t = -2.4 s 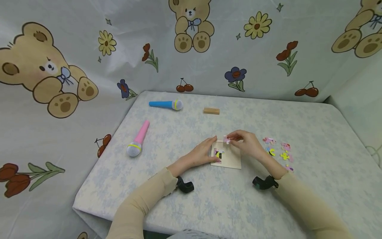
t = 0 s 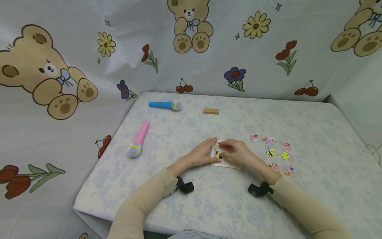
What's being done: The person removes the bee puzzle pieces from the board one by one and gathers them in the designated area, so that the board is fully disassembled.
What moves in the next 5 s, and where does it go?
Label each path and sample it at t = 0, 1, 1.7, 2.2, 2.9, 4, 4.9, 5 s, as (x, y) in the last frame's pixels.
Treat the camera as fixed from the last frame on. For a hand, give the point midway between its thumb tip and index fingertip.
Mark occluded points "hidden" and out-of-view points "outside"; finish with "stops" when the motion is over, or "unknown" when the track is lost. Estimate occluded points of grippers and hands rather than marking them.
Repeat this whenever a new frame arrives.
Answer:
black and white bee puzzle piece: (218, 152) (219, 151) (227, 145) (257, 145) (256, 150) stops
right hand: (223, 149) (221, 153) (230, 145) (260, 145) (259, 150) (223, 157) stops

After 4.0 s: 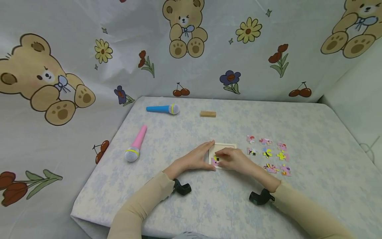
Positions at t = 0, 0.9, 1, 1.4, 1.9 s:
pink puzzle piece with yellow and black stripes: (215, 161) (216, 161) (216, 161) (215, 161) (237, 156)
right hand: (220, 159) (221, 160) (220, 160) (218, 161) (240, 156)

